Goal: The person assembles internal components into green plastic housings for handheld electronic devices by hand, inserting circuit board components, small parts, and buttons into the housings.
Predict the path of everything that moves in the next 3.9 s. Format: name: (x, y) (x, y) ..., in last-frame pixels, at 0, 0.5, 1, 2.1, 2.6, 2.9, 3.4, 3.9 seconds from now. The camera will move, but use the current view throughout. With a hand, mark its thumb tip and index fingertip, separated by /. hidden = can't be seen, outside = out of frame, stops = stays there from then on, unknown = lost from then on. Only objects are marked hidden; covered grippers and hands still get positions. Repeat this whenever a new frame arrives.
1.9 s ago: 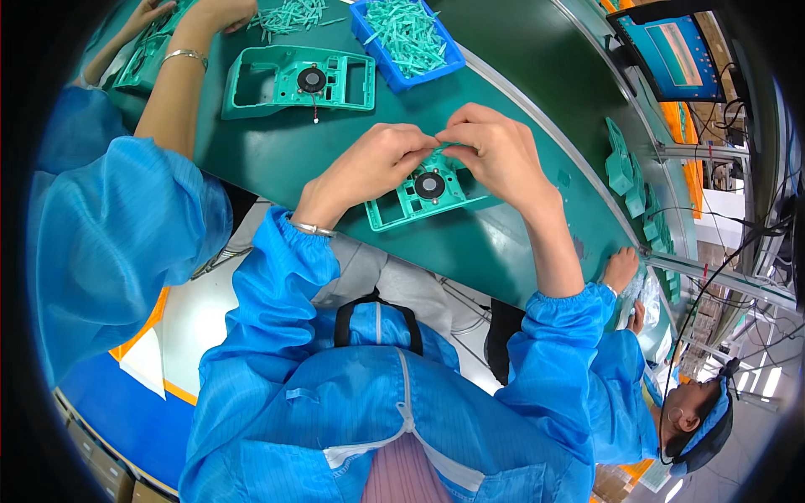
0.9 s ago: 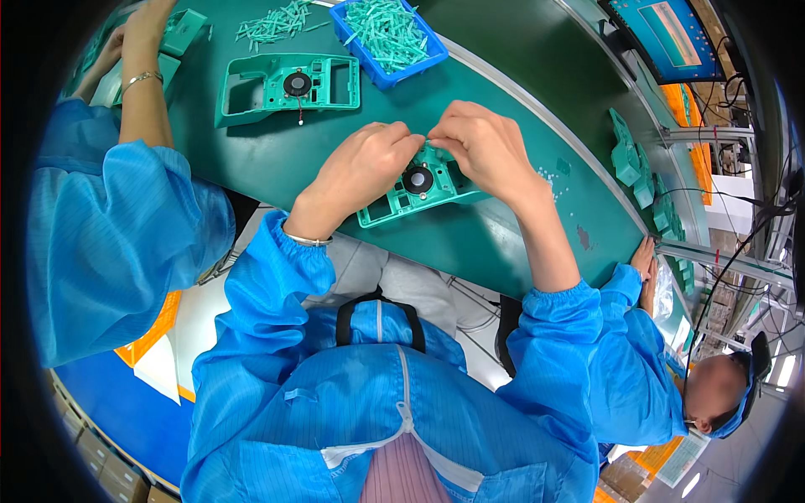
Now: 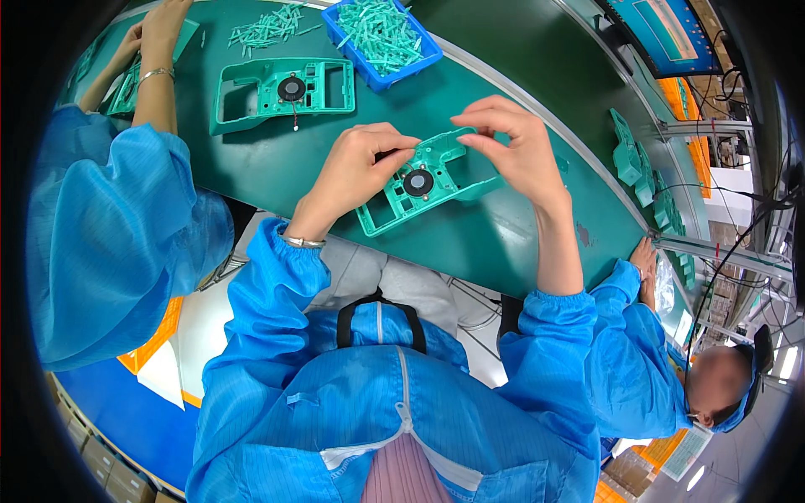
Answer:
green plastic housing with black speaker: (425, 181) (424, 184) (424, 184) (459, 184) (465, 184) stops
left hand: (406, 156)/(415, 144) (408, 156)/(420, 143) (408, 155)/(419, 145) (431, 186)/(435, 140) (431, 205)/(440, 150) (431, 206)/(440, 156) (434, 207)/(444, 158) (435, 208)/(447, 160)
right hand: (458, 143)/(452, 127) (455, 136)/(449, 128) (454, 138)/(446, 134) (534, 194)/(535, 195) (526, 196)/(530, 192) (460, 182)/(462, 178) (458, 187)/(457, 181) (453, 205)/(451, 190)

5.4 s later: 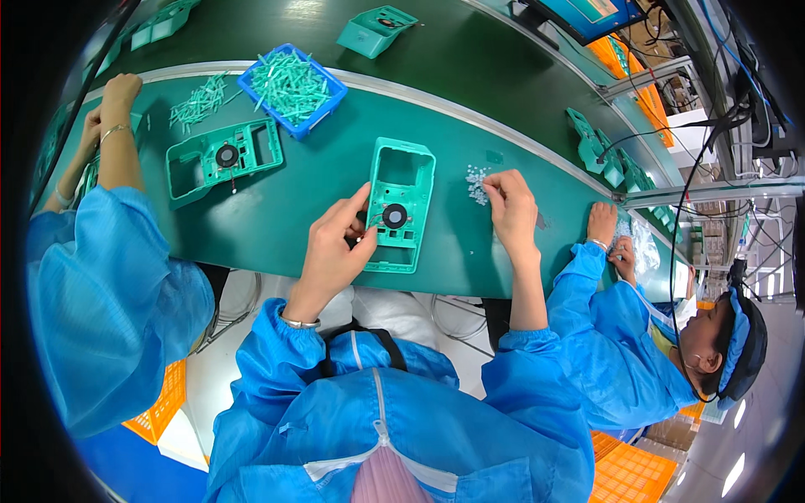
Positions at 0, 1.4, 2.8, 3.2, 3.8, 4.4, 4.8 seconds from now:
green plastic housing with black speaker: (398, 206) (396, 211) (405, 228) (409, 213) (423, 159) (419, 111) (462, 66)
green plastic housing with black speaker: (224, 160) (224, 160) (224, 160) (224, 160) (224, 160) (250, 202) (326, 206)
left hand: (371, 231)/(369, 184) (371, 241)/(407, 182) (382, 257)/(396, 191) (379, 267)/(368, 188) (253, 212)/(248, 188) (244, 246)/(234, 238) (343, 247)/(334, 258)
right hand: (488, 187)/(489, 184) (434, 221)/(436, 219) (468, 215)/(457, 202) (362, 284)/(372, 240) (408, 216)/(429, 194) (416, 161)/(438, 138) (461, 80)/(474, 70)

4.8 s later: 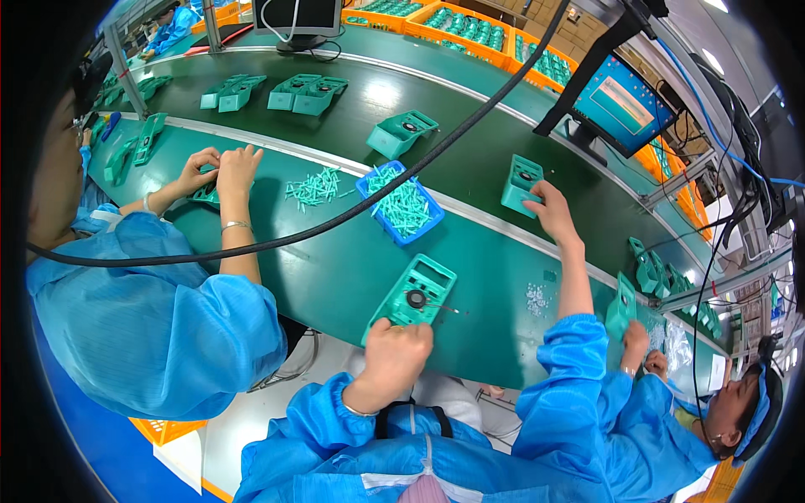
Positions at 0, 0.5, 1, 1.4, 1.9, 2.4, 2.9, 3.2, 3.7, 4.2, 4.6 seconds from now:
green plastic housing with black speaker: (523, 185) (541, 190) (567, 210) stops
green plastic housing with black speaker: (413, 302) (433, 292) (435, 293) (436, 293) (458, 308) (458, 315) (454, 314) (451, 313) (426, 328) (440, 323) (449, 324)
thin green plastic strip: hidden hidden hidden hidden (475, 257) (486, 256) (481, 284) (477, 322) (456, 333) (466, 341) (467, 334)
thin green plastic strip: hidden hidden hidden hidden (472, 272) (484, 271) (482, 256) stops
left hand: (421, 337)/(414, 344) (454, 339)/(457, 316) (440, 353)/(439, 335) (441, 353)/(439, 341) (438, 343)/(438, 341) (426, 343)/(425, 339) (420, 325)/(426, 309) (436, 296)/(447, 276) (398, 311)/(400, 304) (422, 339)/(419, 308) (451, 341)/(455, 333)
right hand: (525, 205)/(535, 197) (525, 205)/(525, 191) (439, 209)/(427, 206) (441, 206)/(438, 203) (480, 265)/(480, 262) (490, 266)/(489, 263) (487, 292)/(485, 287) (479, 326)/(480, 321) (461, 339)/(465, 334) (471, 348)/(476, 342) (476, 343)/(475, 335)

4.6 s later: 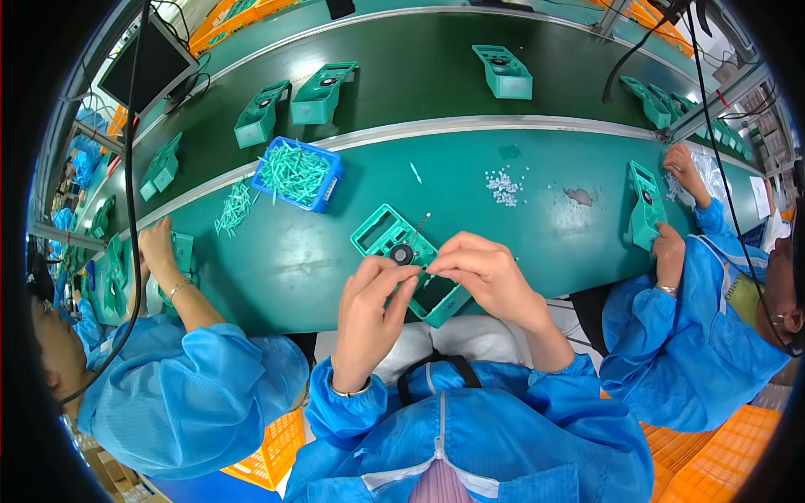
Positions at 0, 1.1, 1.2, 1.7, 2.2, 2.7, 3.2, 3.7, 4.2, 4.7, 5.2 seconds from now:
green plastic housing with black speaker: (410, 265) (410, 265) (412, 263) (433, 270) (442, 269) stops
thin green plastic strip: (425, 269) (440, 268) (455, 267) (461, 240) (454, 245) (444, 243) (443, 243) (443, 241) (450, 237) stops
left hand: (412, 284)/(411, 274) (387, 286)/(397, 271) (376, 280)/(385, 266) (437, 288)/(426, 271) (438, 253)/(437, 242) (445, 254)/(441, 246) (446, 254)/(441, 249) (446, 251)/(443, 249) (446, 249)/(446, 245) (445, 247)/(451, 236) (444, 246)/(451, 236)
right hand: (441, 274)/(432, 267) (449, 274)/(450, 268) (461, 276)/(463, 270) (472, 247)/(470, 239) (467, 247)/(467, 241) (453, 245)/(455, 240) (454, 246)/(455, 243) (453, 241)/(452, 237) (461, 239)/(459, 232) stops

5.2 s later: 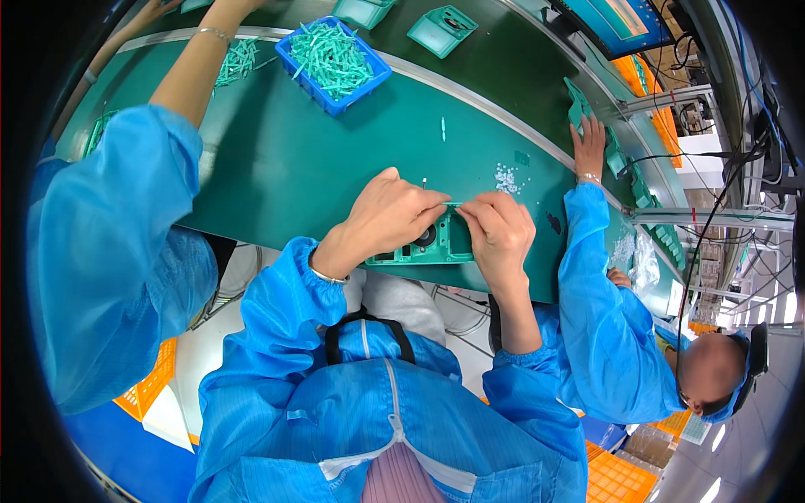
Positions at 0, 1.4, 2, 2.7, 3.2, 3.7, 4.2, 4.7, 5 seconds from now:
right hand: (463, 211)/(467, 210) (476, 211)/(479, 196) (467, 206)/(470, 201) (476, 207)/(474, 199) (475, 211)/(472, 202) (473, 208)/(470, 199) (467, 210)/(464, 192) (458, 208)/(456, 197) (453, 207)/(452, 196)

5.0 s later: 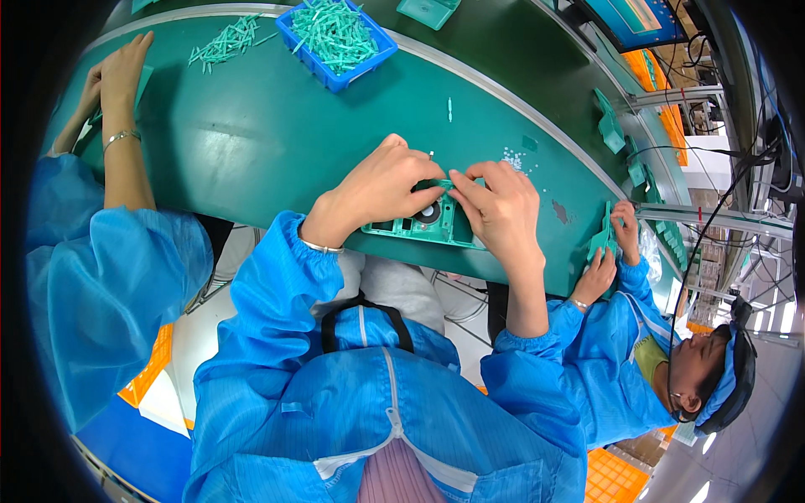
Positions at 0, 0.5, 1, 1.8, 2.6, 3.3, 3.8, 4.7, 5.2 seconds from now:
green plastic housing with black speaker: (428, 216) (428, 217) (427, 216) (429, 218) (427, 217) (438, 205) (436, 198) (425, 198) (427, 195)
left hand: (433, 193)/(433, 186) (437, 193)/(434, 186) (435, 190)/(435, 187) (435, 190)/(435, 192) (432, 192)/(435, 191) (422, 182)/(435, 170) (415, 176)/(433, 157) (367, 221)/(374, 158) (382, 227)/(389, 172)
right hand: (455, 191)/(455, 180) (455, 187)/(453, 180) (452, 185)/(450, 179) (453, 189)/(450, 180) (451, 189)/(449, 184) (537, 185)/(544, 171) (528, 177)/(530, 174) (492, 218)/(496, 215) (427, 197)/(429, 193)

